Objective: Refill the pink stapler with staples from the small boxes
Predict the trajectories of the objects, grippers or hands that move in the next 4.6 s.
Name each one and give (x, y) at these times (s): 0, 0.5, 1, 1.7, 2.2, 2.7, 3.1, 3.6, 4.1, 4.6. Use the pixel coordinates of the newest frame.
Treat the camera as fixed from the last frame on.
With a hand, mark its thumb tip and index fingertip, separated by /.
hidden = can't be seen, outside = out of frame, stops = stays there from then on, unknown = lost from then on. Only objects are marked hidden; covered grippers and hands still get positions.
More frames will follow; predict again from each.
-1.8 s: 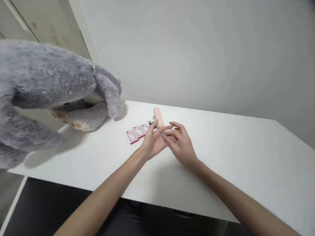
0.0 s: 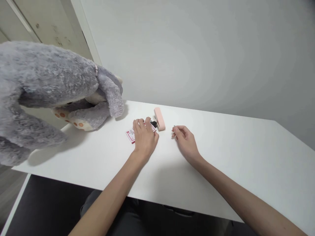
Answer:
red and white staple box: (152, 128) (156, 123) (167, 126) (164, 127) (164, 128) (163, 129) (159, 129) (159, 128) (167, 136) (166, 132)
strip of metal staples: (174, 128) (173, 127) (174, 128) (173, 128) (172, 129) (176, 164) (175, 171) (174, 149) hidden hidden
left hand: (152, 132)/(151, 119) (160, 128)/(156, 117) (172, 132)/(166, 121) (163, 119)/(158, 121) (163, 120)/(160, 123) (160, 118)/(159, 122) (155, 118)/(157, 121) (157, 117)/(158, 120) (170, 125)/(169, 124) (163, 122)/(164, 122)
right hand: (174, 127)/(173, 130) (173, 127)/(171, 129) (175, 128)/(170, 132) (176, 127)/(170, 131) (172, 129)/(169, 130) (176, 125)/(173, 131) (177, 173)/(171, 161) (168, 160)/(168, 157) (171, 138)/(172, 137) (177, 131)/(173, 132)

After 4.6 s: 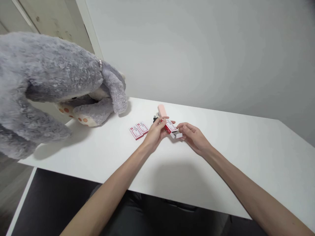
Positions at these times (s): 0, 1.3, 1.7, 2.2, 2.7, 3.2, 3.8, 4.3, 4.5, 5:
red and white staple box: (171, 128) (169, 122) (155, 119) (151, 123) stops
left hand: (167, 118)/(169, 119) (176, 131)/(167, 112) (158, 124)/(153, 112) (155, 127)/(148, 113) (171, 139)/(177, 139) (173, 144)/(177, 144) stops
right hand: (181, 127)/(177, 129) (185, 122)/(182, 127) (183, 122)/(181, 127) (183, 123)/(180, 127) (178, 127)/(177, 131) (176, 128)/(174, 135) stops

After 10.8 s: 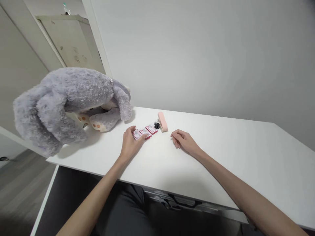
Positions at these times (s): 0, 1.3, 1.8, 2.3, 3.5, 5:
pink stapler: (162, 121) (162, 121) (162, 121) (162, 121) (166, 123) (176, 148)
red and white staple box: (137, 134) (168, 141) (162, 138) (167, 136) (169, 146) (168, 139)
left hand: (146, 133)/(136, 127) (168, 145)/(164, 133) (164, 142)/(158, 133) (163, 141)/(161, 134) (169, 151)/(166, 144) (170, 151)/(169, 147)
right hand: (172, 133)/(172, 138) (169, 138)/(166, 141) (169, 138)/(166, 138) (172, 133)/(172, 130) (168, 133)/(167, 129) (180, 151)/(177, 147)

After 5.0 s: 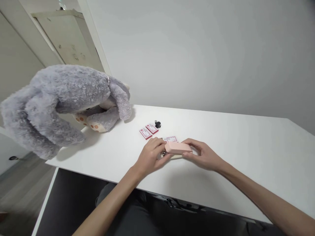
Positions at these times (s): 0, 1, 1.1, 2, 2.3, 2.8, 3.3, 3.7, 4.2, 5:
pink stapler: (178, 149) (178, 154) (178, 154) (179, 153) (185, 149) (191, 142) (191, 134) (189, 132) stops
red and white staple box: (170, 140) (170, 140) (170, 140) (170, 140) (170, 140) (166, 136) (159, 128) (172, 142) (178, 149) (179, 154)
left hand: (172, 153)/(171, 149) (177, 162)/(172, 161) (178, 163)/(175, 161) (179, 163)/(177, 157) (177, 157)/(174, 150) (163, 140)/(160, 133) (155, 133)/(153, 130) (168, 149)/(164, 137) (173, 156)/(170, 142) (175, 158)/(174, 153)
right hand: (182, 153)/(179, 149) (181, 157)/(176, 152) (181, 157)/(176, 151) (185, 154)/(178, 148) (191, 147)/(187, 143) (205, 136)/(202, 131) (205, 134)/(203, 129) (199, 136)/(200, 130) (187, 147)/(183, 138) (182, 154)/(177, 149)

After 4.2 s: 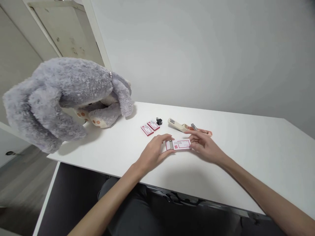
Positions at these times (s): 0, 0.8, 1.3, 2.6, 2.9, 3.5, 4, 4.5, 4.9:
red and white staple box: (153, 125) (153, 125) (153, 125) (185, 139) (186, 143) (179, 135) (179, 134) (179, 136) (180, 137)
red and white staple box: (180, 144) (181, 149) (141, 137) (141, 134) stops
left hand: (175, 151)/(172, 138) (177, 153)/(175, 149) (135, 127)/(137, 134) (183, 140)/(181, 133) (185, 143)/(181, 137) (176, 132)/(174, 132) (176, 134)/(173, 132) (178, 135)/(176, 133) (178, 135)/(176, 134)
right hand: (189, 143)/(184, 135) (183, 150)/(178, 145) (186, 143)/(181, 136) (186, 141)/(178, 137) (185, 143)/(177, 144) (188, 138)/(183, 136) (185, 142)/(182, 140) (184, 143)/(182, 143) (187, 140)/(184, 142)

